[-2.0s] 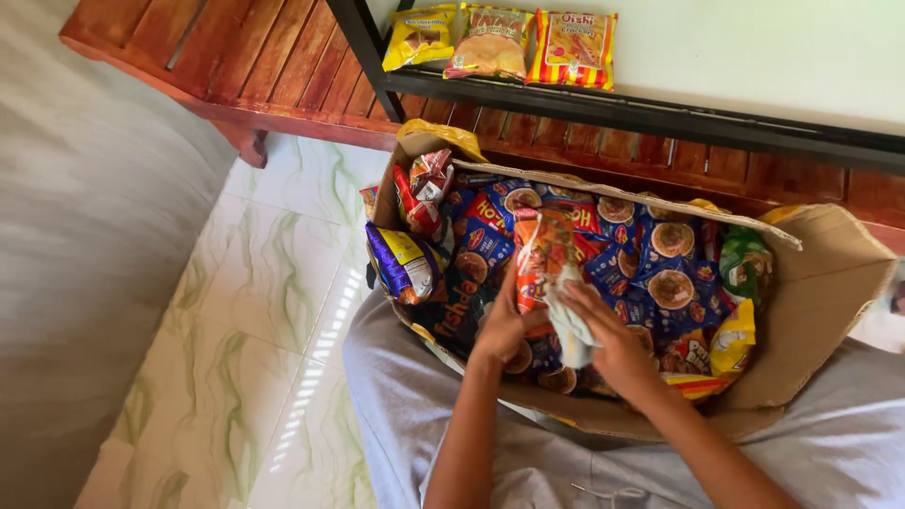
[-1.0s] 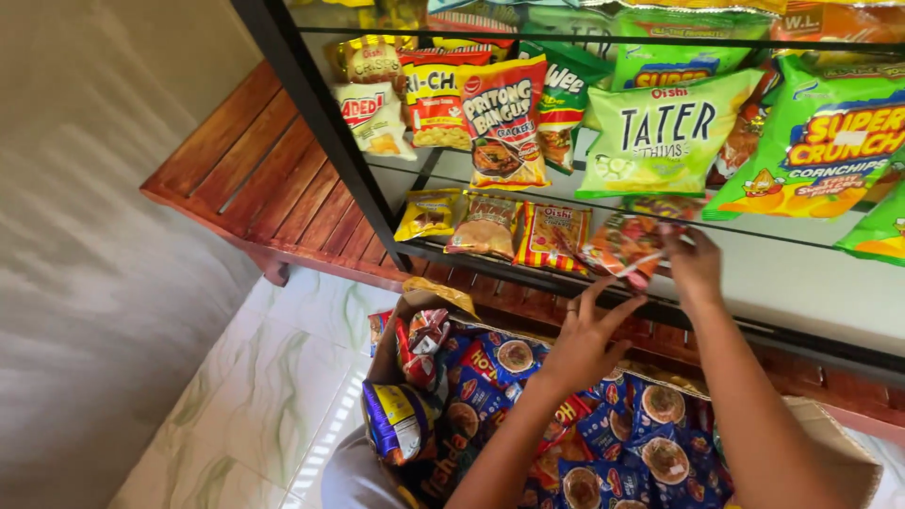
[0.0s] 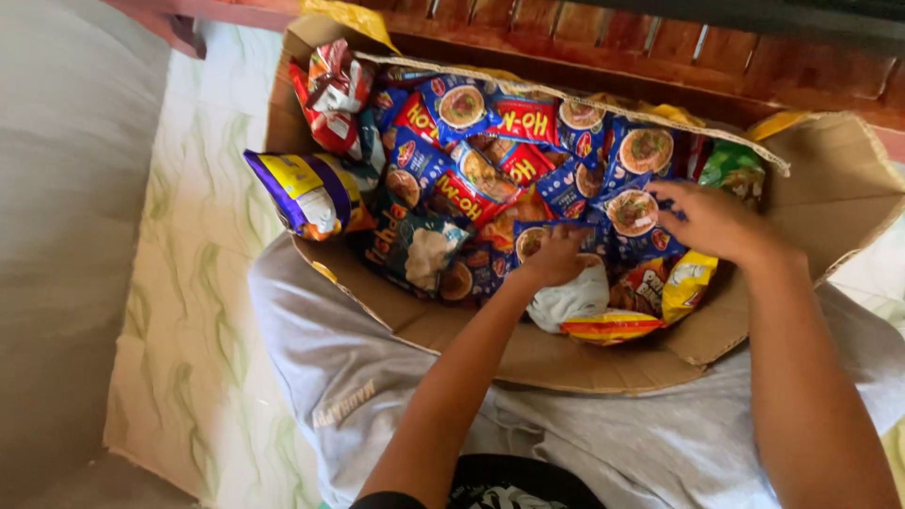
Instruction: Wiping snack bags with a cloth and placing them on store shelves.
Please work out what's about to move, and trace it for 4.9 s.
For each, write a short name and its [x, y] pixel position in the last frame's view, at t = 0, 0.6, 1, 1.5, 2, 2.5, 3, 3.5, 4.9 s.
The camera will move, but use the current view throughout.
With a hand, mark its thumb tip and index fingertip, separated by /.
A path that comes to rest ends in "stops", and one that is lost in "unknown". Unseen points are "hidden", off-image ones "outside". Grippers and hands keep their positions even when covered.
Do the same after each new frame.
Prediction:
pale white wiping cloth: [571, 298] [594, 263] [625, 198] [655, 175] [698, 186] [424, 234] [463, 226] [544, 220] [504, 193]
striped Oishi prawn crackers bag: [611, 327] [611, 327] [611, 327] [617, 261] [490, 220] [524, 183] [413, 217] [446, 245] [427, 215]
left hand: [594, 265]/[592, 231] [595, 255]/[588, 240] [624, 239]/[596, 208] [606, 284]/[598, 251] [484, 217]/[489, 186] [467, 216]/[494, 204] [450, 208]/[479, 196] [449, 214]/[485, 206] [472, 230]/[455, 177]
right hand: [654, 222]/[645, 192] [627, 254]/[620, 208] [640, 205]/[635, 161] [683, 161]/[678, 140] [743, 176]/[714, 153] [418, 310]/[409, 229] [434, 182]/[472, 123] [571, 157]/[560, 161] [525, 204]/[535, 178]

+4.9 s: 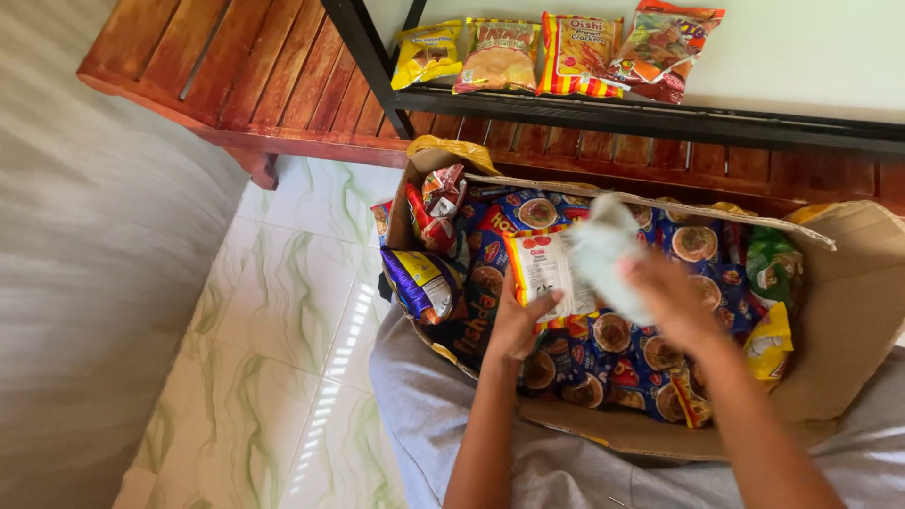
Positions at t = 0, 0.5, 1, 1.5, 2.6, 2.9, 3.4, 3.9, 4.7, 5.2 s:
pale white wiping cloth: [611, 257] [607, 273] [647, 282] [604, 324] [608, 254] [620, 302] [672, 355] [672, 355] [587, 326] [653, 307]
striped Oishi prawn crackers bag: [549, 274] [545, 285] [552, 276] [590, 283] [543, 273] [558, 278] [748, 166] [754, 91] hidden hidden
left hand: [559, 296]/[535, 253] [571, 317]/[550, 267] [557, 304]/[532, 257] [532, 280]/[555, 255] [575, 312]/[553, 269] [572, 316]/[543, 273] [695, 199]/[651, 157] [655, 190]/[668, 128] [579, 347]/[573, 310] [617, 280]/[612, 272]
right hand: [626, 267]/[617, 251] [545, 268]/[550, 225] [667, 250]/[654, 247] [575, 306]/[582, 283] [558, 299]/[549, 252] [612, 331]/[588, 292] [731, 210]/[777, 131] [739, 117]/[754, 82] [663, 345]/[646, 320] [663, 329]/[638, 262]

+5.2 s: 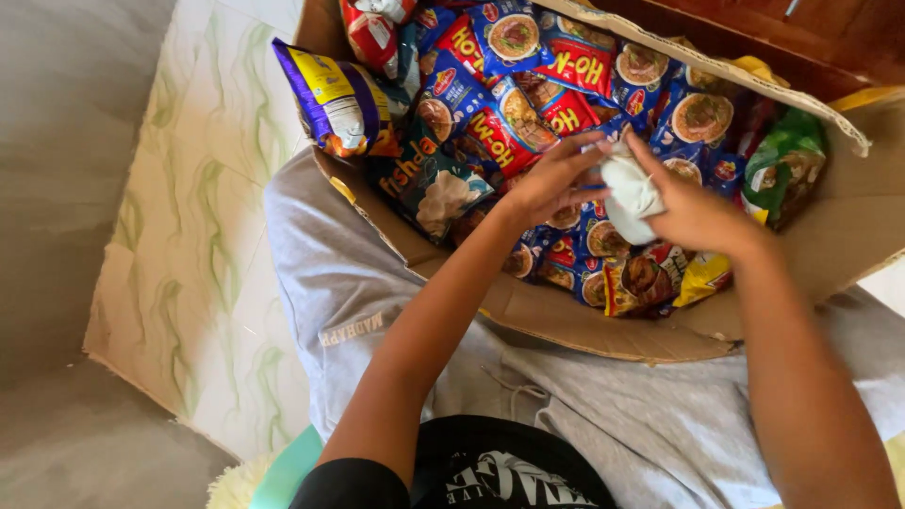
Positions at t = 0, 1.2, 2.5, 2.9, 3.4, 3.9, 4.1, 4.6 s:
pale white wiping cloth: [629, 192] [706, 175] [694, 35] outside [785, 119] [761, 123] [837, 77] [557, 124]
Pritong Bangus crackers bag: [645, 279] [569, 119] [630, 145] [611, 117] [662, 99] [617, 134] [586, 120] [591, 202]
left hand: [604, 153]/[606, 143] [548, 184]/[554, 111] [561, 232]/[613, 96] [561, 205]/[575, 70] [602, 165]/[558, 67] [597, 191]/[601, 122] [588, 167]/[579, 111] [591, 225]/[604, 169]
right hand: [634, 221]/[631, 130] [690, 186]/[692, 175] outside outside [668, 100]/[737, 30] [662, 124]/[711, 69] [790, 75]/[819, 39] [560, 111]/[594, 27]

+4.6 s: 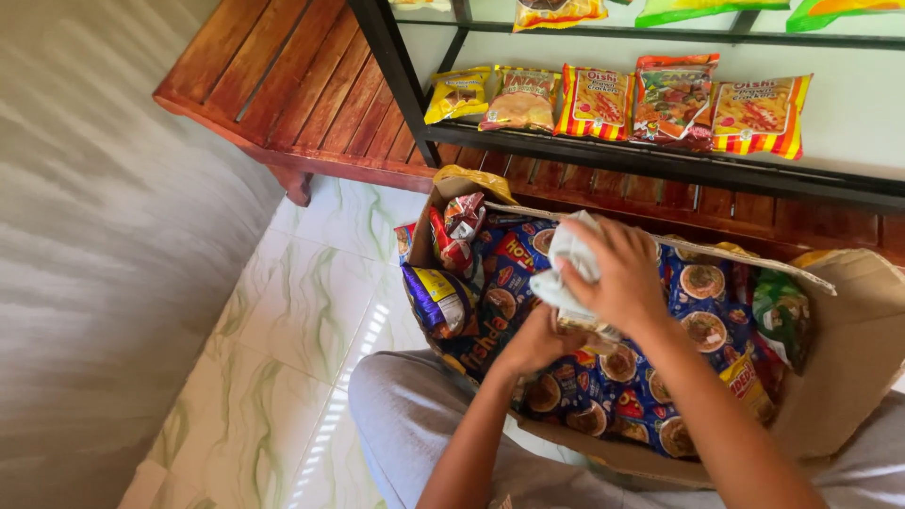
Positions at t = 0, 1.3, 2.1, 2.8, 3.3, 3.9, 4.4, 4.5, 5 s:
pale white wiping cloth: [570, 266] [625, 286] [669, 355] [670, 315] [639, 308] [729, 308] [751, 302] [737, 308] [699, 284]
Pritong Bangus crackers bag: [587, 325] [599, 286] [752, 236] [873, 135] hidden hidden [802, 147] stops
yellow Loaded snack bag: [744, 385] [744, 385] [744, 385] [744, 385] [744, 385] [744, 385] [635, 350] [604, 344] [558, 300]
left hand: [590, 343]/[590, 303] [574, 300]/[545, 257] [732, 256]/[708, 223] [642, 322]/[644, 295] [606, 346]/[606, 326] [676, 373]/[652, 338] [621, 345]/[616, 334] [586, 330]/[594, 321] [518, 272]/[558, 267]
right hand: [559, 265]/[570, 222] [616, 275]/[615, 268] [777, 252]/[842, 199] [849, 216]/[858, 191] [687, 324]/[680, 292] [739, 293]/[767, 316] [791, 278]/[784, 288] [795, 283]/[779, 276] [755, 284]/[708, 267]

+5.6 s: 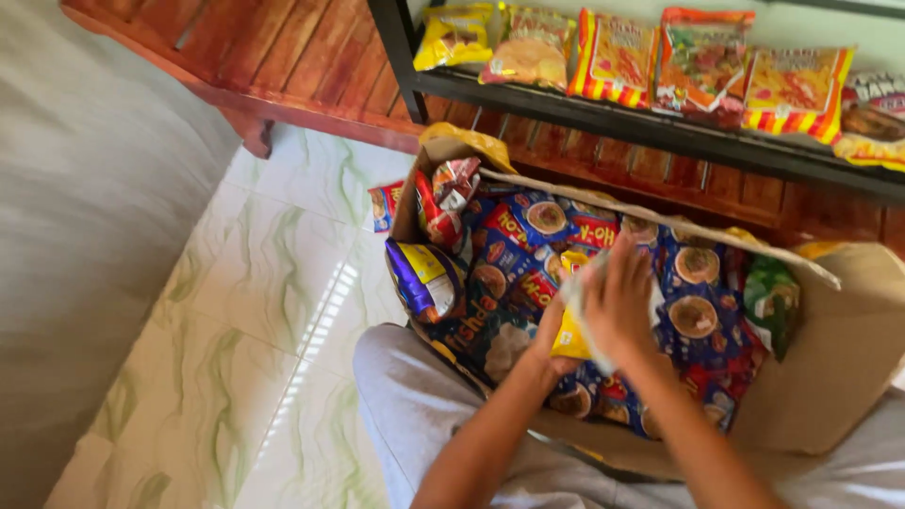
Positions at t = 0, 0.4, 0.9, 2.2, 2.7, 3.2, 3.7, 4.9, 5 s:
pale white wiping cloth: [594, 304] [620, 280] [650, 279] [551, 310] [558, 314] [657, 306] [723, 267] [553, 287] [546, 294]
yellow Loaded snack bag: [573, 311] [602, 314] [580, 292] [608, 260] [551, 259] [612, 276] [589, 288] [544, 324] [532, 310]
left hand: [567, 273]/[606, 265] [585, 277]/[624, 287] [541, 260]/[591, 263] [515, 320]/[529, 263] [527, 264]/[584, 253] [582, 288]/[542, 237] [592, 291]/[588, 265] [540, 270]/[575, 269] [532, 271]/[568, 268]
right hand: [586, 267]/[624, 231] [619, 245]/[608, 235] [719, 256]/[616, 244] [526, 338]/[528, 284] [556, 302]/[577, 252] [647, 271]/[637, 263] [772, 243]/[749, 231] [541, 303]/[558, 241] [537, 299]/[552, 258]

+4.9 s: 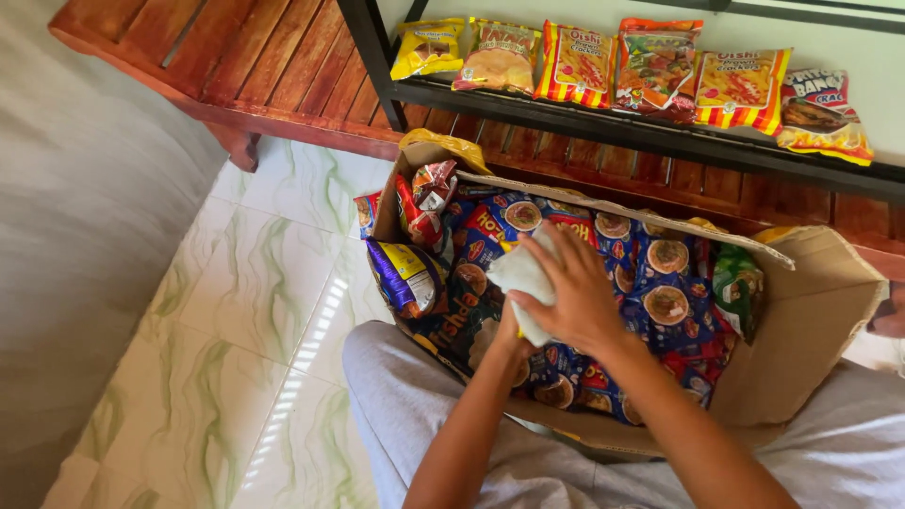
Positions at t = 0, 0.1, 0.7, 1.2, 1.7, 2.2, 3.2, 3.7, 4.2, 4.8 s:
pale white wiping cloth: [525, 280] [518, 286] [576, 306] [624, 325] [624, 325] [624, 325] [682, 262] [673, 274] [634, 252] [631, 247]
yellow Loaded snack bag: [520, 318] [509, 305] [523, 275] [714, 206] [742, 92] [761, 75] stops
small orange snack packet: hidden hidden hidden hidden hidden hidden hidden [569, 300] [609, 290] hidden
left hand: [516, 267]/[550, 266] [509, 269]/[543, 265] [484, 259]/[517, 251] [687, 236]/[640, 172] [707, 103]/[690, 61] [665, 214]/[676, 179] [602, 270]/[588, 231] [561, 286]/[559, 243] [596, 250]/[621, 255] [565, 250]/[603, 240]
right hand: [515, 296]/[528, 237] [510, 292]/[522, 252] [569, 338]/[561, 285] [699, 244]/[705, 207] [759, 191]/[783, 141] [783, 179]/[768, 173] [690, 274]/[679, 250] [693, 288]/[675, 257] [633, 286]/[631, 244] [639, 274]/[616, 245]

